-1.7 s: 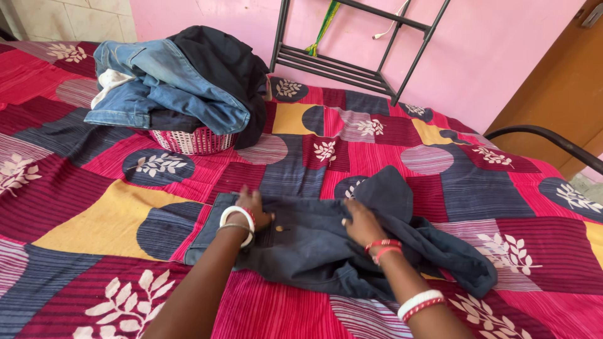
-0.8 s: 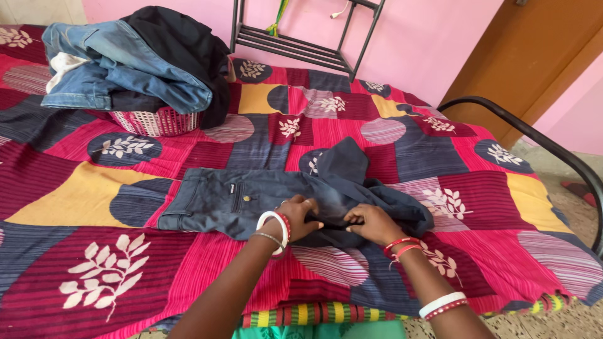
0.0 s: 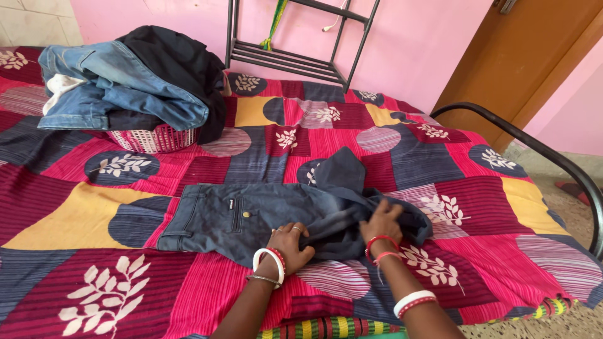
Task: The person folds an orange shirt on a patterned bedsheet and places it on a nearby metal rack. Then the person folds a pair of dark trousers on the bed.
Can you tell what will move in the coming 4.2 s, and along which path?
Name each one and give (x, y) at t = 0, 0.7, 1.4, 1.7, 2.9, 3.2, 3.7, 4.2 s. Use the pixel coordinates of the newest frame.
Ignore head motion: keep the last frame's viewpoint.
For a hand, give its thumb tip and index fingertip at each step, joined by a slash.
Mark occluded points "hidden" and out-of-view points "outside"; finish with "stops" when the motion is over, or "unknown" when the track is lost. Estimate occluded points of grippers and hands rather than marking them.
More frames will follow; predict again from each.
dark navy trousers: (306, 212) (299, 211) (303, 210) (303, 211) (306, 211) (315, 208) (295, 197) (320, 222)
left hand: (309, 249)/(304, 234) (309, 246)/(301, 232) (309, 248)/(302, 229) (309, 245)/(301, 232) (318, 271)/(310, 239) (300, 234)/(307, 218) (261, 200)/(266, 185) (291, 240)/(304, 209)
right hand: (363, 223)/(382, 202) (352, 178)/(351, 164) (392, 213)/(394, 219) (365, 230)/(366, 226) (363, 247)/(364, 241) (363, 255)/(361, 235) (351, 223)/(357, 218) (335, 243)/(337, 241)

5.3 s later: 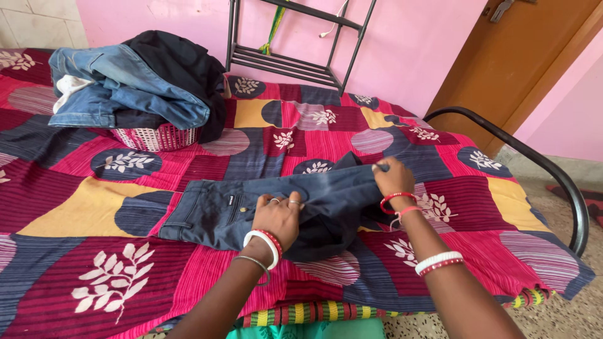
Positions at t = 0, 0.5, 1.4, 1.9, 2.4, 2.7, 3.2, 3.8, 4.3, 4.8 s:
dark navy trousers: (307, 207) (305, 216) (318, 221) (308, 218) (305, 210) (297, 218) (308, 220) (298, 214) (305, 210) (288, 195)
left hand: (297, 207)/(294, 203) (295, 190)/(291, 190) (310, 182)/(314, 172) (288, 184)/(303, 170) (286, 181)/(297, 162) (282, 205)/(286, 189) (297, 181)/(298, 171) (280, 197)/(275, 181) (294, 170)/(281, 164) (321, 243)/(318, 214)
right hand: (372, 167)/(379, 162) (334, 219)/(349, 191) (336, 177)/(334, 169) (340, 195)/(343, 183) (369, 155)/(359, 135) (347, 184)/(343, 177) (359, 187)/(357, 177) (382, 164)/(371, 145) (373, 149)/(381, 127) (332, 211)/(311, 182)

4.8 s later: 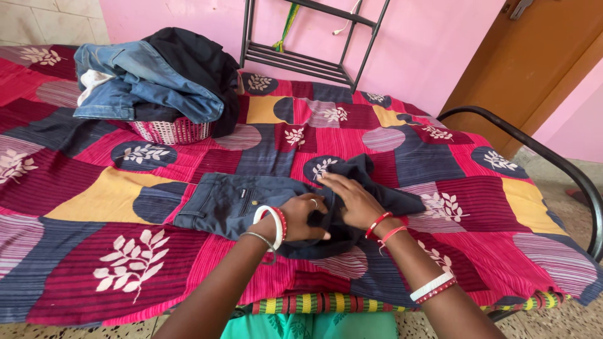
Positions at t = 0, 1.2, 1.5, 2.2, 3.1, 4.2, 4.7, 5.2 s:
dark navy trousers: (297, 190) (304, 212) (301, 210) (298, 183) (311, 203) (290, 165) (295, 216) (296, 222)
left hand: (328, 238)/(325, 210) (295, 242)/(287, 225) (290, 261)/(281, 214) (243, 180)/(245, 167) (297, 198)/(306, 172) (242, 121)/(234, 103) (279, 163)/(284, 139) (281, 201)/(285, 185)
right hand: (339, 207)/(319, 178) (337, 259)/(334, 246) (334, 249)/(336, 234) (384, 171)/(388, 172) (354, 178)/(357, 176) (353, 148)/(357, 139) (314, 188)/(322, 175) (331, 211)/(330, 189)

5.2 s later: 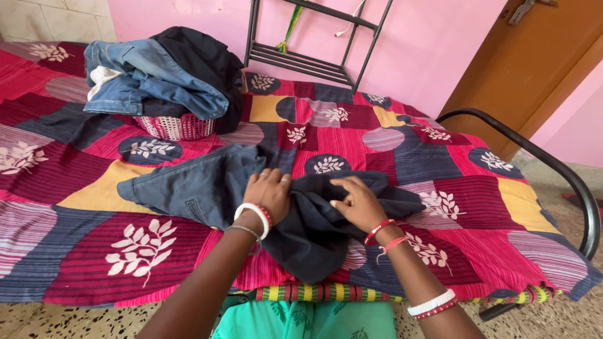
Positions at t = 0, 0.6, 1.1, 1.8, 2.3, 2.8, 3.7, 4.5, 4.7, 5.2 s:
dark navy trousers: (300, 215) (291, 218) (289, 223) (289, 218) (299, 226) (298, 228) (286, 207) (284, 206) (293, 214) (265, 198)
left hand: (285, 194)/(289, 178) (268, 215)/(272, 198) (271, 214)/(279, 198) (270, 214)/(278, 200) (290, 219)/(293, 204) (295, 212)/(299, 206) (266, 165)/(267, 156) (252, 176)/(249, 159) (289, 189)/(287, 160) (323, 194)/(327, 187)
right hand: (333, 204)/(332, 183) (315, 220)/(311, 209) (320, 209)/(316, 208) (327, 170)/(325, 173) (318, 200)/(299, 179) (315, 193)/(303, 169) (349, 197)/(348, 194) (344, 180)/(345, 176) (336, 189)/(337, 185) (342, 194)/(342, 189)

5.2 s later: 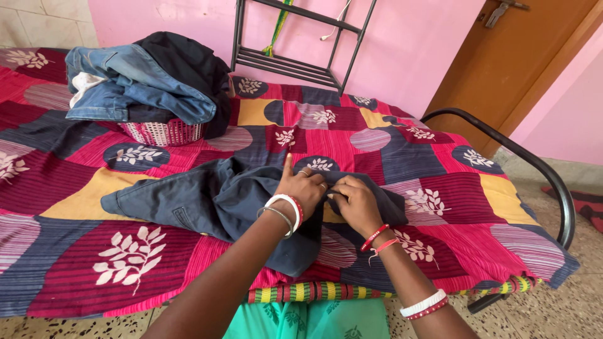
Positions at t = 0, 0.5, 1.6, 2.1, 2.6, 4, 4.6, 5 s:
dark navy trousers: (256, 200) (247, 196) (243, 198) (252, 200) (239, 207) (239, 208) (248, 204) (256, 206)
left hand: (314, 194)/(319, 187) (302, 179)/(307, 173) (306, 220)/(304, 195) (313, 200)/(313, 193) (289, 210)/(286, 204) (281, 210)/(281, 201) (316, 215)/(315, 192) (322, 200)/(329, 192)
right hand: (333, 194)/(332, 189) (352, 212)/(356, 200) (329, 200)/(316, 195) (323, 205)/(331, 183) (334, 227)/(342, 212) (339, 228)/(342, 216) (361, 205)/(356, 199) (357, 207)/(355, 193)

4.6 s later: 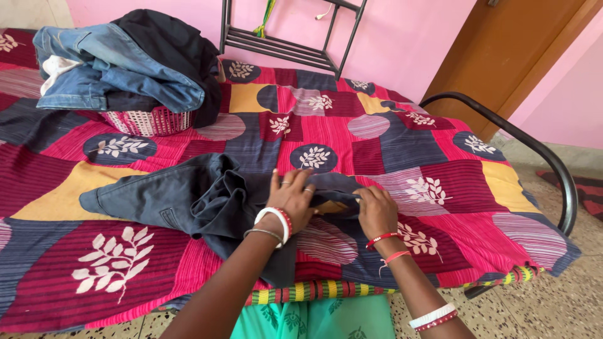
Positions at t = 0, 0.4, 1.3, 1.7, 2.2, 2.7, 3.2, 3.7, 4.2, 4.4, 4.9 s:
dark navy trousers: (240, 201) (249, 202) (230, 204) (229, 206) (224, 205) (235, 206) (233, 204) (233, 205) (234, 202) (231, 202) (229, 202)
left hand: (314, 211)/(312, 186) (320, 195)/(327, 186) (290, 196)/(296, 188) (297, 206)/(304, 197) (272, 205)/(275, 197) (312, 217)/(323, 203) (314, 246)/(308, 224) (327, 221)/(324, 206) (316, 188)/(315, 184) (325, 182)/(326, 177) (329, 168)/(326, 167)
right hand: (361, 200)/(356, 193) (358, 202)/(355, 187) (315, 194)/(318, 188) (316, 202)/(325, 195) (355, 207)/(344, 201) (355, 237)/(350, 231) (345, 231)/(353, 222) (334, 210)/(340, 193) (328, 197)/(330, 181) (332, 184)/(334, 171) (335, 174)/(333, 165)

